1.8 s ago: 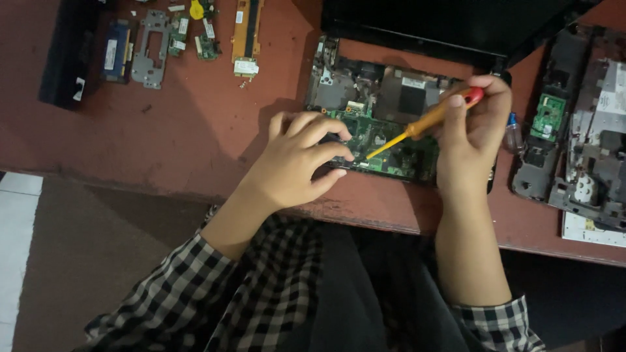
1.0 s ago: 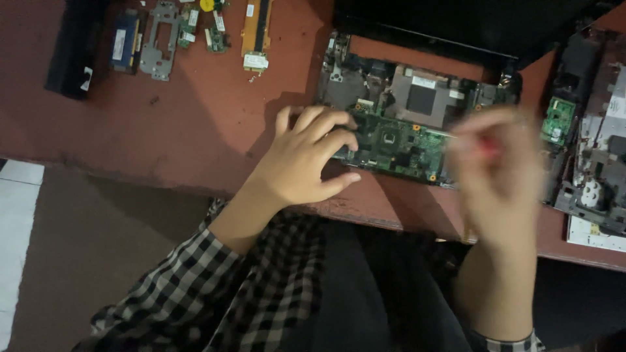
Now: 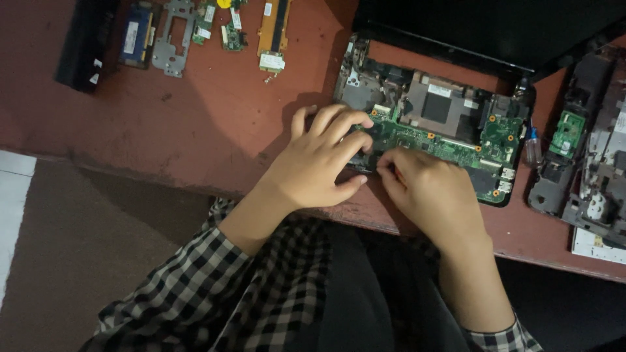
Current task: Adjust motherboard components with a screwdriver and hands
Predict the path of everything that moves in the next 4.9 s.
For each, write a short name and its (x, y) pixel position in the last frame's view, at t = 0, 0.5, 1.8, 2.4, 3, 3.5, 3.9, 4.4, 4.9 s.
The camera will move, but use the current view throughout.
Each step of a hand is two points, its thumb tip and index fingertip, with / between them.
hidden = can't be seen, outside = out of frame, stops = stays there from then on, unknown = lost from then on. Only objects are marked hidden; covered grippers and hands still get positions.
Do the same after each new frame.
yellow screwdriver with red cap: (425, 178) (401, 178) (400, 169) hidden hidden (607, 216) (588, 167) (586, 162) (583, 180)
left hand: (360, 178)/(362, 153) (361, 176)/(360, 153) (350, 168)/(349, 168) (354, 167)/(349, 168) (364, 172)/(370, 139) (427, 193)/(435, 166) (457, 187)/(452, 181) (448, 187)/(446, 181) (437, 181)/(444, 181)
right hand: (385, 175)/(386, 166) (388, 176)/(391, 171) (393, 174)/(385, 165) (389, 171)/(384, 158) (453, 170)/(434, 137) (625, 210)/(610, 218) outside outside outside

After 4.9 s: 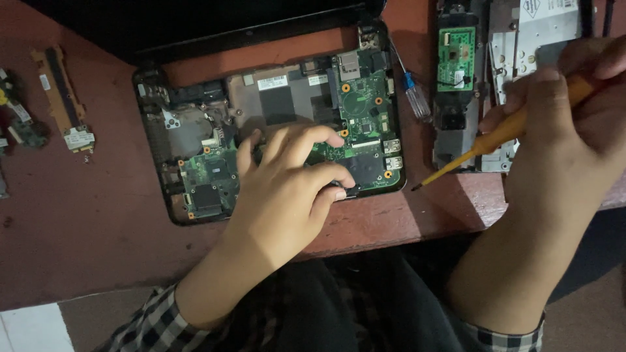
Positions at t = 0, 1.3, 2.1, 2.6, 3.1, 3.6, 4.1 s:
yellow screwdriver with red cap: (499, 135) (441, 120) (448, 123) (444, 123) stops
left hand: (338, 192)/(344, 190) (340, 186)/(340, 188) (335, 190)/(337, 195) (337, 192)/(331, 204) (337, 197)/(332, 204) (336, 193)/(331, 202) (337, 190)/(333, 199)
right hand: (547, 71)/(575, 77) (373, 199)/(360, 200) (377, 193)/(373, 194) (379, 198)/(379, 193) (375, 198)/(378, 194) (378, 186)/(374, 193) (378, 194)/(375, 192)

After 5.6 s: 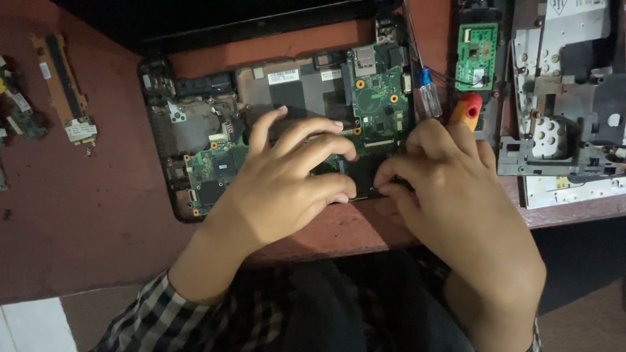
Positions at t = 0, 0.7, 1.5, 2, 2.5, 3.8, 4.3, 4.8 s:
yellow screwdriver with red cap: (463, 115) (462, 116) (462, 116) (434, 221) (435, 217) (444, 175) stops
left hand: (343, 190)/(342, 199) (350, 189)/(347, 196) (356, 201)/(350, 190) (75, 169)/(85, 185) (16, 169)/(21, 163) (220, 212)/(222, 223) (220, 210)/(226, 223) (220, 216)/(224, 221)
right hand: (389, 183)/(387, 191) (386, 192)/(389, 188) (378, 196)/(383, 195) (392, 162)/(397, 141) (394, 156)/(404, 133) (266, 211)/(261, 203) (264, 215)/(261, 212) (289, 211)/(258, 219)

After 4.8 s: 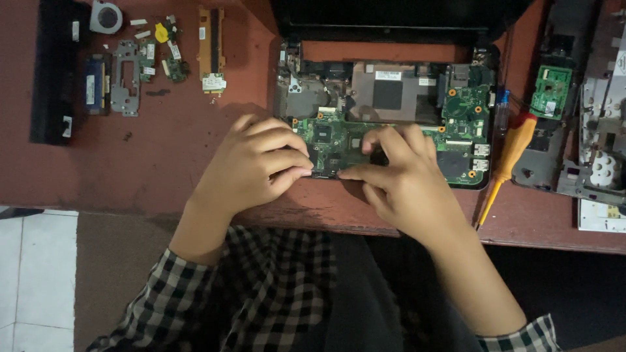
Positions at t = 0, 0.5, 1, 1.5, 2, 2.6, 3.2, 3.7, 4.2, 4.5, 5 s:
right hand: (367, 172)/(340, 173) (371, 180)/(335, 175) (373, 187)/(334, 178) (376, 185)/(342, 180) (376, 190)/(337, 176) (364, 190)/(340, 170) (344, 169)/(342, 167) stops

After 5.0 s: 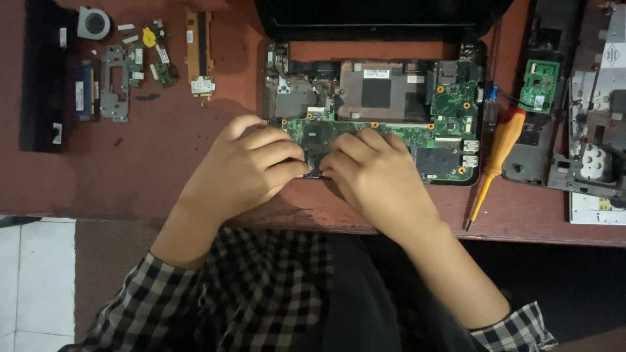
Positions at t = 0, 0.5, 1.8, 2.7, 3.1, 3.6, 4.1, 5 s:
left hand: (300, 158)/(302, 171) (295, 162)/(304, 171) (294, 180)/(298, 180) (295, 179)/(295, 180) (291, 173)/(287, 175) (291, 180)/(289, 179) stops

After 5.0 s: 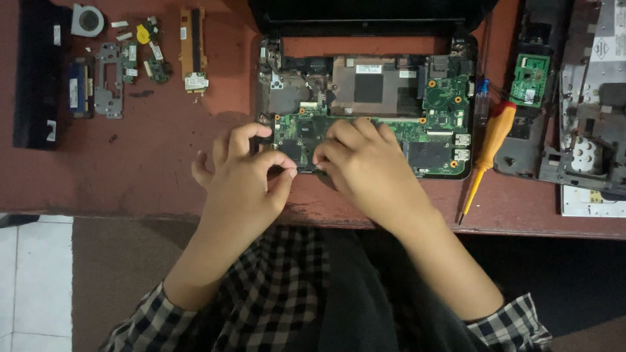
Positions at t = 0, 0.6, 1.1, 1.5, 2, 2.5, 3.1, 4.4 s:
left hand: (288, 177)/(289, 180) (303, 172)/(303, 166) (316, 171)/(319, 167) (319, 172)/(317, 169) (323, 179)/(318, 164) (317, 179)/(310, 168) (324, 162)/(314, 159) (290, 175)/(283, 179)
right hand: (324, 164)/(324, 160) (334, 148)/(336, 138) (336, 149)/(340, 141) (336, 147)/(340, 142) (337, 154)/(341, 148) (337, 156)/(339, 150) (341, 156)/(345, 149) (326, 166)/(328, 164)

